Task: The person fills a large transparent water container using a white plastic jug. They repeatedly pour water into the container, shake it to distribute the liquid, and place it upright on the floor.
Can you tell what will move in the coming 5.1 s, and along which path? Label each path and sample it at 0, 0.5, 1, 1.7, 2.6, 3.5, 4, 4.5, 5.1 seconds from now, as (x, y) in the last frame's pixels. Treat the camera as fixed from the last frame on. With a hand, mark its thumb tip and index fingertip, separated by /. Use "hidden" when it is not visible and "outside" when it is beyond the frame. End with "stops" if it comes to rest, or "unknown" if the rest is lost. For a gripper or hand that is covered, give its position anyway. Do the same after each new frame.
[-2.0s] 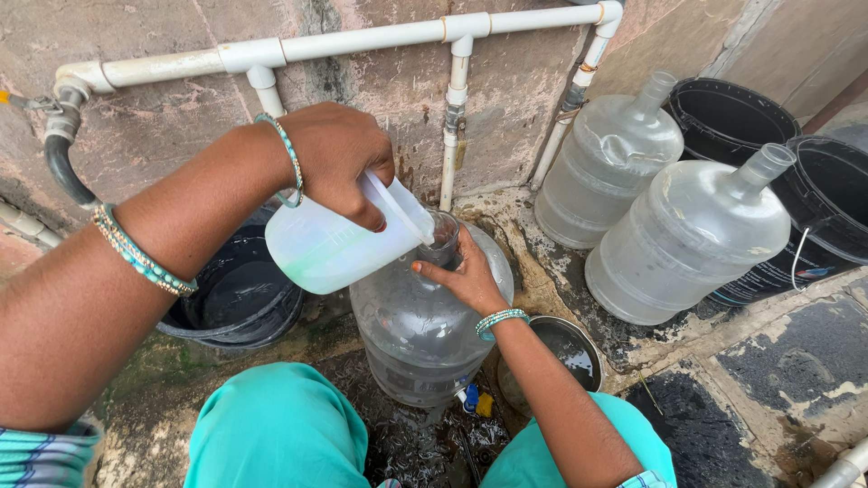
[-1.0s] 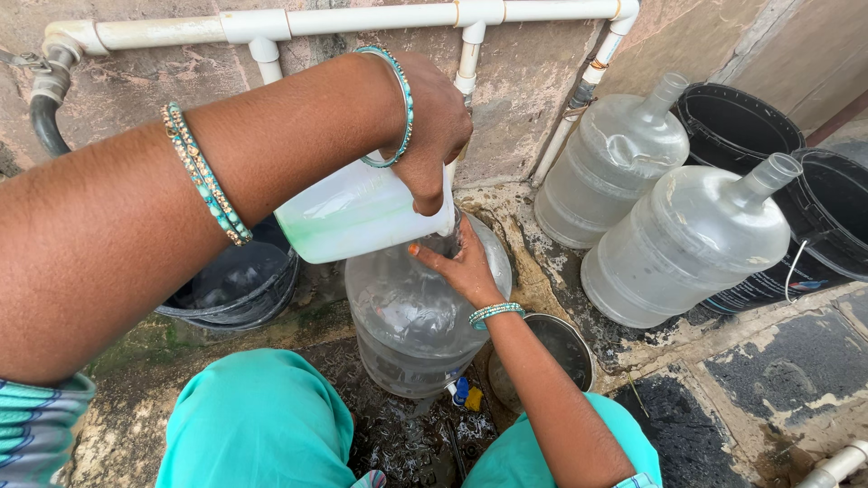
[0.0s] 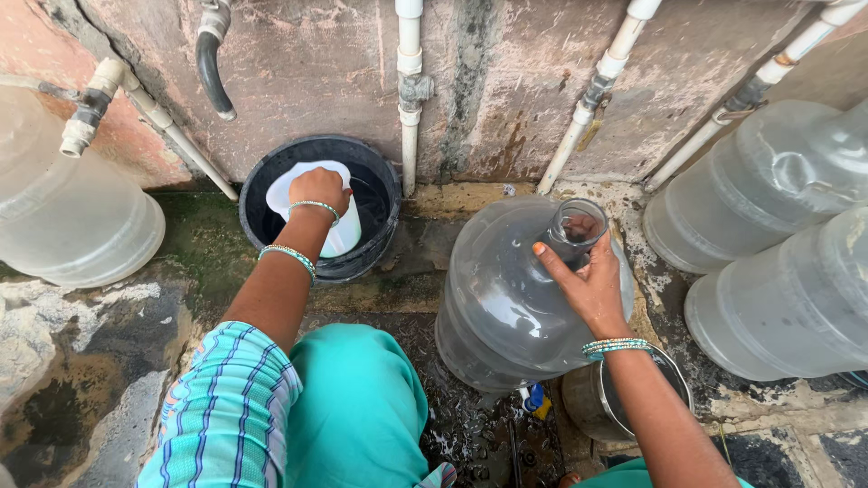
white plastic measuring jug: (312, 211) (337, 219) stops
large transparent water container with blue tap: (526, 291) (524, 295) (655, 160) (597, 208) (638, 207) (700, 177) (567, 263) (679, 166) (618, 224)
left hand: (352, 190)/(334, 188) (454, 209)/(430, 199) (410, 115)/(415, 127) (492, 114)/(456, 101) (503, 108)/(463, 111) (438, 116)/(491, 63) (484, 141)/(435, 157) (520, 139)/(476, 44) (517, 155)/(463, 102)
right hand: (539, 250)/(571, 222) (539, 247)/(563, 216) outside (841, 300)/(812, 304) outside/(849, 319) outside (783, 322)/(749, 355) outside outside/(861, 320)

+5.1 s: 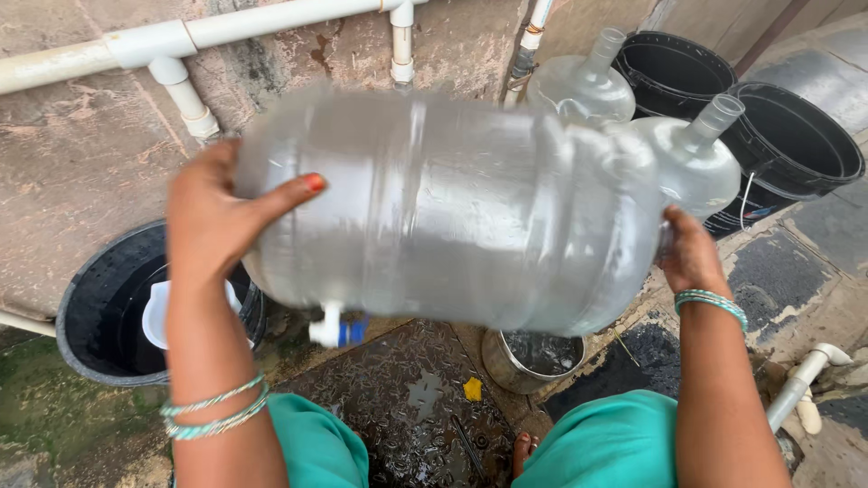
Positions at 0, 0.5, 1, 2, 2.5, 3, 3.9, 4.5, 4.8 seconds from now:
large transparent water container with blue tap: (448, 210) (434, 188) (441, 119) (483, 113) (551, 139) (601, 156) (457, 105) (561, 143) (595, 138)
left hand: (313, 188)/(251, 154) (258, 140)/(253, 125) (187, 162)/(184, 114) (366, 88)/outside (657, 56)/outside (725, 139)/outside (492, 276)/(483, 255) (566, 299)/(549, 278) (554, 290)/(537, 271)
right hand: (675, 209)/(651, 212) (635, 226)/(609, 233) (735, 187)/(706, 174) (632, 227)/(598, 218) (516, 267)/(493, 257) (504, 283)/(485, 270) (483, 272)/(470, 259) (567, 287)/(550, 272) (553, 271)/(538, 260)

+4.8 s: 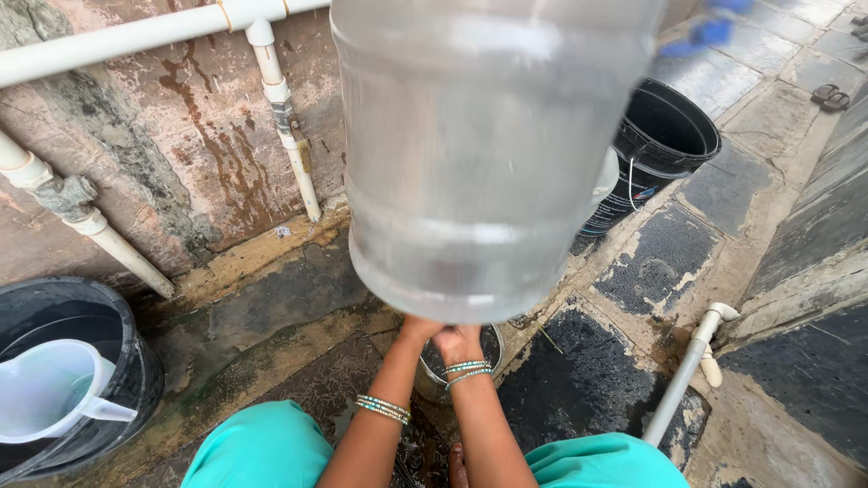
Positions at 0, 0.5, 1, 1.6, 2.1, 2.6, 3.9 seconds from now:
large transparent water container with blue tap: (481, 142) (466, 141) (504, 152) (468, 123) (563, 95) (515, 57) (428, 77)
left hand: (465, 296)/(449, 278) (473, 298)/(455, 280) (473, 314)/(457, 296) (479, 294)/(453, 274) (430, 237)/(446, 230) (317, 218)/(365, 203) (259, 217)/(301, 191)
right hand: (461, 277)/(446, 267) (471, 283)/(456, 272) (480, 301)/(465, 289) (468, 295)/(451, 281) (461, 272)/(460, 249) (352, 233)/(363, 212) (344, 246)/(356, 230)

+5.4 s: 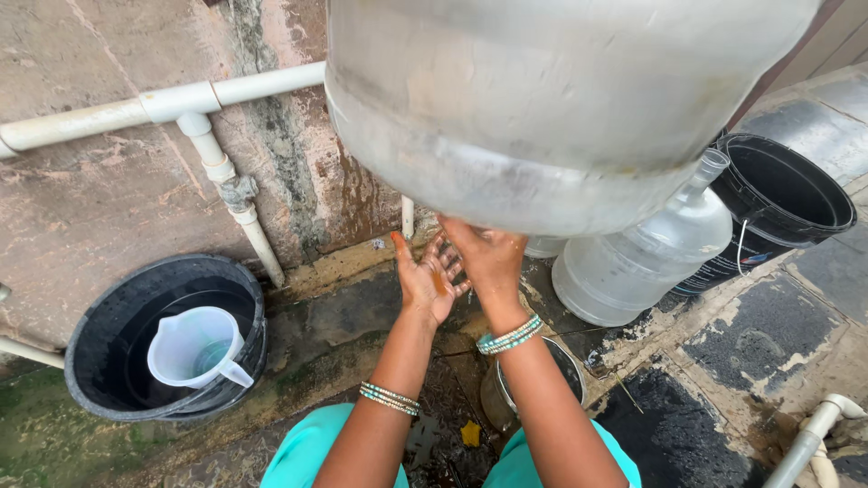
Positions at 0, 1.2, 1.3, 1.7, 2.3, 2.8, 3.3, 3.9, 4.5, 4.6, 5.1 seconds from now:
large transparent water container with blue tap: (542, 81) (292, 113) (301, 111) (637, 154) (332, 124) (614, 142) (380, 149) (494, 162) (528, 137) (573, 112) (580, 113)
left hand: (397, 239)/(444, 238) (260, 221)/(299, 195) (263, 218)/(297, 193) (359, 189)/(356, 147) (251, 236)/(272, 204) (348, 190)/(363, 157) (269, 214)/(286, 184) (294, 206)/(312, 166) (320, 187)/(342, 155) (353, 203)/(386, 193) (416, 244)/(451, 238)
right hand: (447, 226)/(458, 217) (461, 244)/(479, 224) (461, 245)/(479, 225) (449, 254)/(467, 236) (470, 251)/(487, 231) (486, 237)/(502, 223) (456, 257)/(474, 240) (454, 246)/(473, 230) (447, 229)/(465, 214) (454, 219)/(467, 204) (466, 230)/(479, 213)

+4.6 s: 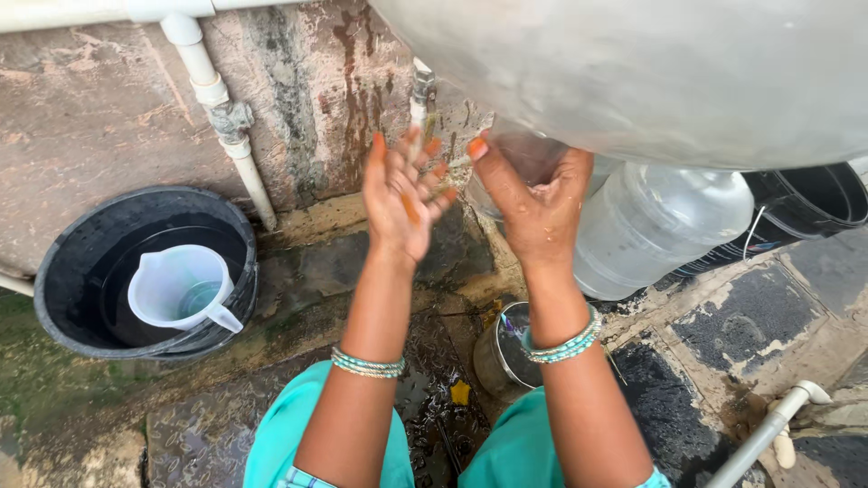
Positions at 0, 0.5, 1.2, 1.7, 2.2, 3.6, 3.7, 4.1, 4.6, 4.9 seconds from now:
large transparent water container with blue tap: (637, 61) (633, 66) (604, 51) (547, 76) (409, 41) (466, 90) (388, 73) (543, 103) (622, 99) (589, 135)
left hand: (367, 144)/(401, 137) (427, 197)/(464, 194) (448, 196)/(479, 192) (350, 143)/(375, 131) (293, 150)/(307, 107) (307, 145)/(335, 117) (299, 161)/(319, 127) (334, 142)/(357, 103) (425, 195)/(463, 191) (417, 200)/(457, 194)
right hand: (482, 173)/(495, 158) (487, 187)/(501, 170) (504, 201)/(517, 178) (513, 205)/(528, 187) (481, 222)/(498, 200) (466, 220)/(478, 203) (465, 221)/(477, 204) (468, 211)/(487, 187) (474, 197)/(488, 177) (467, 223)/(484, 209)

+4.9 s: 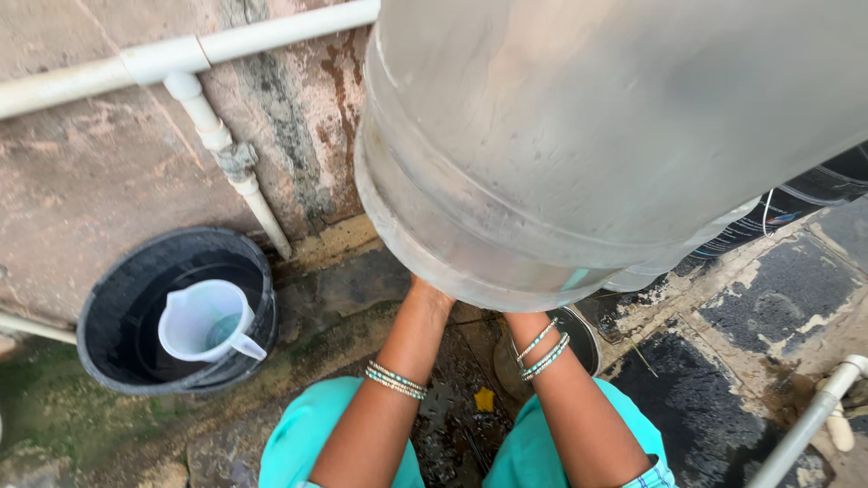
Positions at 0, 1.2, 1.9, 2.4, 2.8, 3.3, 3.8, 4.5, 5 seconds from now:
large transparent water container with blue tap: (576, 129) (320, 55) (459, 69) (449, 68) (573, 79) (347, 64) (550, 52) (333, 55) (438, 53)
left hand: (417, 213)/(456, 203) (258, 182)/(285, 141) (310, 177)/(335, 146) (336, 179)/(346, 137) (328, 174)/(341, 131) (278, 192)/(303, 148) (413, 207)/(455, 204) (400, 197)/(441, 194) (370, 205)/(431, 190)
right hand: (466, 230)/(483, 214) (453, 228)/(483, 189) (449, 241)/(464, 209) (453, 237)/(479, 207) (450, 230)/(475, 201) (451, 237)/(472, 211) (451, 225)/(471, 196) (433, 217)/(451, 194) (419, 232)/(425, 207)

